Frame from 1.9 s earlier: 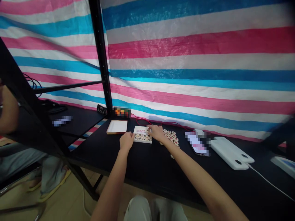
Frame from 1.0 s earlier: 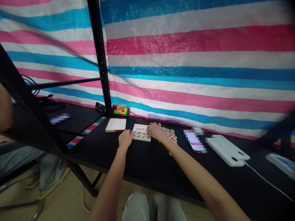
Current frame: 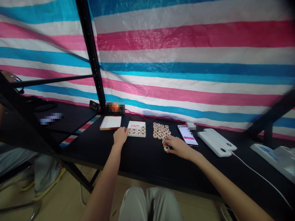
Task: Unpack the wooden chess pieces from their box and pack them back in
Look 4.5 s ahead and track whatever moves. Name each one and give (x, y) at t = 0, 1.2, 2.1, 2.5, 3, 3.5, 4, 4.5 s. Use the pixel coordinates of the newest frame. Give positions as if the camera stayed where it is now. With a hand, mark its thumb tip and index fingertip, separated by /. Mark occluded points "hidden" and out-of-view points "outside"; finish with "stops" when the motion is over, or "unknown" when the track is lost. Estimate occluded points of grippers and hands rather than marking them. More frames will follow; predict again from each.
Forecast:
round wooden chess piece: (166, 149) (140, 125) (139, 128) stops
round wooden chess piece: (169, 143) (169, 143) (169, 143) (169, 143) (173, 145) (143, 127) (135, 126) (136, 128)
right hand: (168, 151)/(165, 149) (141, 128)/(139, 125) (146, 125)/(144, 124) (170, 146)/(167, 142) (173, 147)/(169, 144) (144, 129)/(142, 126) (135, 128)/(134, 125) (135, 127)/(135, 127)

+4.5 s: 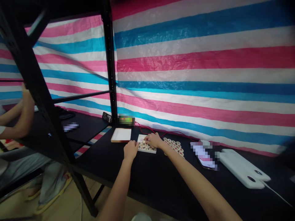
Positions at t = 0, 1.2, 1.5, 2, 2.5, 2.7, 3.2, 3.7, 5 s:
round wooden chess piece: (177, 161) (177, 161) (177, 161) (177, 163) (171, 159) (151, 144) (141, 139) (141, 140) (141, 142)
right hand: (145, 141)/(144, 141) (153, 143)/(150, 142) (181, 163)/(178, 160) (182, 165)/(175, 163) (172, 161)/(169, 160) (152, 147)/(150, 145) (142, 141)/(139, 139) (141, 140)/(139, 139) (183, 162)/(181, 158)

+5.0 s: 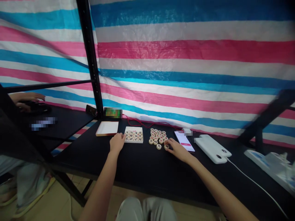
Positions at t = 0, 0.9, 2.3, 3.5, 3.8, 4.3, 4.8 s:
round wooden chess piece: (166, 147) (139, 128) hidden hidden (140, 129) stops
round wooden chess piece: (159, 147) (159, 147) (142, 133) (140, 129) (136, 130) stops
round wooden chess piece: hidden hidden (158, 147) (158, 147) (158, 146) (161, 146) (150, 140)
right hand: (166, 149)/(165, 146) (139, 129)/(137, 128) (143, 136)/(142, 133) (140, 131)/(139, 131) (159, 148)/(155, 146) (163, 147)/(158, 145) (151, 142)/(148, 140)

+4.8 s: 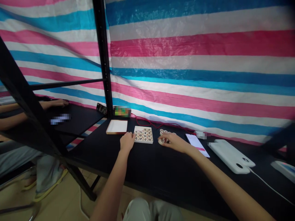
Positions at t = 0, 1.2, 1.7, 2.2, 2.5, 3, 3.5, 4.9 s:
round wooden chess piece: (161, 141) (146, 128) (142, 129) stops
round wooden chess piece: hidden hidden (167, 144) (171, 142) (173, 150) (146, 129) (139, 127) (138, 129)
right hand: (162, 143)/(159, 141) (147, 129)/(145, 129) (166, 146)/(164, 144) (169, 148)/(166, 143) (176, 153)/(173, 149) (146, 131)/(145, 129) (139, 128)/(139, 125) (178, 146)/(177, 143)

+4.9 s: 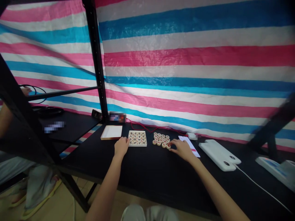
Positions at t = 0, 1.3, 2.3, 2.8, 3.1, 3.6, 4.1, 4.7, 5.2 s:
round wooden chess piece: (169, 147) (145, 140) (147, 138) (140, 141) (140, 141) (144, 140) stops
round wooden chess piece: hidden hidden hidden hidden hidden hidden (158, 143) (152, 141) (136, 139)
right hand: (170, 148)/(169, 145) (145, 143)/(145, 141) (147, 139)/(148, 138) (140, 142)/(139, 140) (140, 142)/(140, 142) (145, 140)/(144, 138) (159, 145)/(158, 141) (150, 142)/(151, 141) (137, 143)/(136, 139)

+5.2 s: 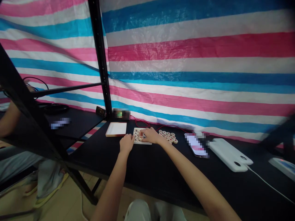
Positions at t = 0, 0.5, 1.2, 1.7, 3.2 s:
round wooden chess piece: hidden (169, 143) (169, 144) (160, 140) (139, 137)
right hand: (142, 140)/(141, 136) (141, 141)/(140, 139) (172, 147)/(170, 142) (162, 145)/(161, 140) (137, 137)/(137, 136)

